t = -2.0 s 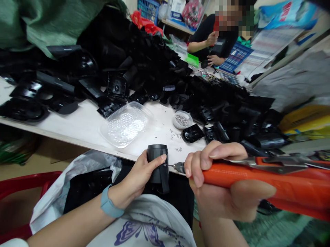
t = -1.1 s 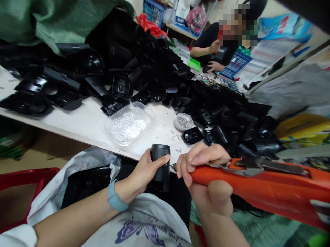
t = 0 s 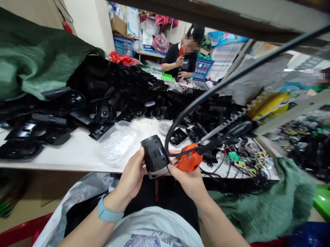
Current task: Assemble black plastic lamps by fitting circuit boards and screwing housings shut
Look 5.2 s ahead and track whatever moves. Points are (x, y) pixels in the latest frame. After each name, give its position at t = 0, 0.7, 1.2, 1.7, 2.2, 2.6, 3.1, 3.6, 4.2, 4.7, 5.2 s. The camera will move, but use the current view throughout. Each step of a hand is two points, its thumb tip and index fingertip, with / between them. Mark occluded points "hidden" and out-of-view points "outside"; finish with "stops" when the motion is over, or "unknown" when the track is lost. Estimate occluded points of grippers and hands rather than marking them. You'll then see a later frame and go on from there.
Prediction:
orange electric screwdriver: (189, 159) (213, 151) (184, 127) (194, 126) (205, 142) (204, 145) (197, 141) (196, 143) (208, 140) (242, 168) (228, 148)
closed black lamp housing: (155, 155) (144, 165) (141, 169) (142, 167) (143, 170) (144, 171) (143, 172) (144, 173) (145, 166) (141, 170) (139, 176)
left hand: (147, 147)/(154, 148) (147, 156)/(147, 158) (142, 161)/(143, 162) (142, 158)/(144, 161) (146, 160)/(148, 162) (146, 162)/(148, 163) (148, 161)/(148, 163) (149, 160)/(148, 162) (141, 154)/(145, 157) (137, 156)/(143, 160) (132, 159)/(147, 166)
right hand: (167, 164)/(169, 153) (182, 151)/(183, 144) (170, 124)/(172, 127) (176, 123)/(175, 127) (186, 138)/(174, 140) (182, 141)/(172, 144) (165, 147)/(161, 146) (163, 151)/(161, 150) (196, 147)/(210, 139) (151, 178)/(145, 165) unknown

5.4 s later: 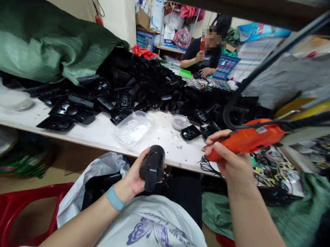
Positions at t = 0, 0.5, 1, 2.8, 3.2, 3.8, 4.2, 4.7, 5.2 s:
orange electric screwdriver: (245, 141) (227, 145) (224, 148) hidden (239, 156) stops
closed black lamp housing: (153, 167) (154, 177) (154, 177) hidden hidden hidden hidden hidden hidden
black housing half shell: hidden hidden hidden (155, 104) (154, 99) (108, 130) (115, 133) (138, 142) (148, 148)
clear round plastic lens: hidden hidden hidden hidden hidden hidden hidden (146, 120) (150, 129)
left hand: (150, 149)/(163, 160) (155, 161)/(159, 170) (155, 160)/(160, 170) (156, 104)/(159, 104) (151, 99)/(149, 98) (103, 125)/(113, 124) (103, 125)/(118, 125) (130, 130)/(143, 133) (142, 133)/(151, 136)
right hand: (214, 143)/(215, 137) (214, 141)/(189, 145) (198, 150)/(180, 152) unknown

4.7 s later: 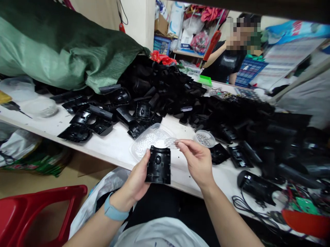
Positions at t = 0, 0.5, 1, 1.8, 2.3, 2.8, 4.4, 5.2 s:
black housing half shell: (159, 165) (171, 175) (176, 179) (177, 192) (182, 206) (170, 186) (172, 188) (161, 219)
clear round plastic lens: (172, 143) (176, 155) (181, 157) (181, 168) (188, 181) (174, 167) (176, 169) (163, 189)
green circuit board with motor and cable: hidden hidden hidden hidden hidden hidden outside (216, 234)
left hand: (151, 150)/(163, 153) (165, 156)/(174, 159) (171, 158)/(178, 158) (175, 160)/(186, 173) (187, 176)/(192, 190) (173, 170)/(179, 178) (175, 173)/(179, 177) (165, 195)/(177, 201)
right hand: (179, 144)/(175, 144) (186, 157)/(180, 156) (190, 161)/(185, 159) (186, 169)/(180, 171) (193, 184)/(185, 182) (311, 228)/(310, 238) unknown

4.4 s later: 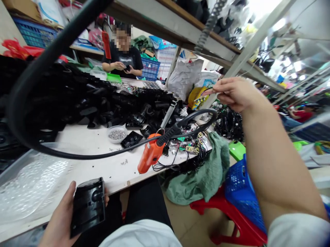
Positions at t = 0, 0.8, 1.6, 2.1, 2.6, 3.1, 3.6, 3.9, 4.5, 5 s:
black housing half shell: (89, 205) outside (66, 227) (87, 217) (83, 218) (83, 216) (90, 210) (86, 212) (81, 213) (82, 213)
clear round plastic lens: (89, 183) (63, 222) (66, 197) (87, 187) (84, 188) (84, 186) (88, 182) (85, 183) stops
green circuit board with motor and cable: (206, 94) (80, 228) (114, 187) (106, 196) (105, 192) (105, 188) (109, 186) (107, 187) (104, 187) (102, 188)
left hand: (86, 189)/(100, 187) (71, 225)/(87, 217) (62, 203)/(84, 199) (82, 195)/(91, 196) (80, 193)/(90, 195) (81, 191)/(88, 193) (83, 189)/(90, 188) (81, 187)/(87, 189) (80, 187)/(85, 189) (79, 188)/(84, 189)
right hand: (214, 88)/(216, 91) (107, 239)/(118, 240) (114, 189)/(107, 199) (105, 195)/(97, 202) (103, 193)/(97, 198) (106, 194)/(97, 195) (109, 190)/(102, 191) (108, 190)/(101, 192) (107, 190)/(98, 191) (106, 189)/(97, 190)

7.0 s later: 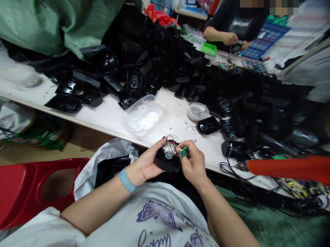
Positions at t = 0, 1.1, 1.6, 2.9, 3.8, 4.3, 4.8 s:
black housing half shell: (168, 158) (168, 158) (167, 157) (167, 158) (166, 160) (166, 145) (169, 141)
clear round plastic lens: (173, 139) (174, 138) (172, 138) (174, 140) (174, 141) (168, 129) (169, 126)
green circuit board with motor and cable: (184, 152) (184, 152) (182, 151) (184, 153) (182, 156) (189, 156) (180, 159)
left hand: (167, 139)/(173, 143) (168, 139)/(175, 144) (166, 141)/(173, 144) (166, 142)/(175, 147) (170, 144)/(175, 150) (161, 128)/(170, 135) (178, 144)/(173, 132)
right hand: (182, 154)/(179, 152) (183, 152)/(180, 151) (182, 153)/(178, 151) (182, 156)/(179, 155) (180, 158)/(177, 158) (180, 159)/(187, 149) (172, 161)/(172, 156)

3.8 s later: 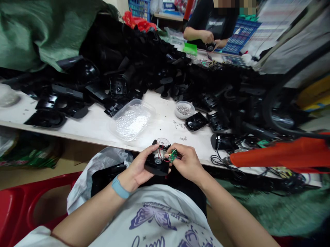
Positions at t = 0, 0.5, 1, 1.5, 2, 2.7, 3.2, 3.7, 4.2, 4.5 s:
black housing half shell: (157, 162) (155, 147) (157, 143) (156, 138) (160, 137) (164, 146) (150, 132) (154, 131) (150, 128) (151, 131)
clear round plastic lens: (163, 142) (155, 131) (155, 128) (155, 124) (161, 123) (170, 126) (151, 114) (154, 115) (148, 112) (149, 115)
green circuit board with motor and cable: (173, 155) (178, 154) (168, 159) (166, 154) (171, 154) (162, 153) (151, 144) (155, 141) stops
left hand: (159, 145)/(165, 150) (147, 131)/(158, 136) (166, 144)/(161, 133) (160, 144)/(159, 132) (161, 152)/(161, 122) (163, 134)/(166, 137) (149, 143)/(157, 128) (158, 146)/(152, 114) (154, 142)/(152, 121) (154, 143)/(153, 124)
right hand: (171, 157)/(168, 158) (170, 158)/(176, 147) (161, 162)/(160, 157) (171, 157)/(175, 152) (180, 150)/(166, 172) (168, 155)/(166, 160) (170, 162)/(173, 152) (176, 145)/(172, 150) (167, 146)/(160, 143) (166, 155)/(159, 144)

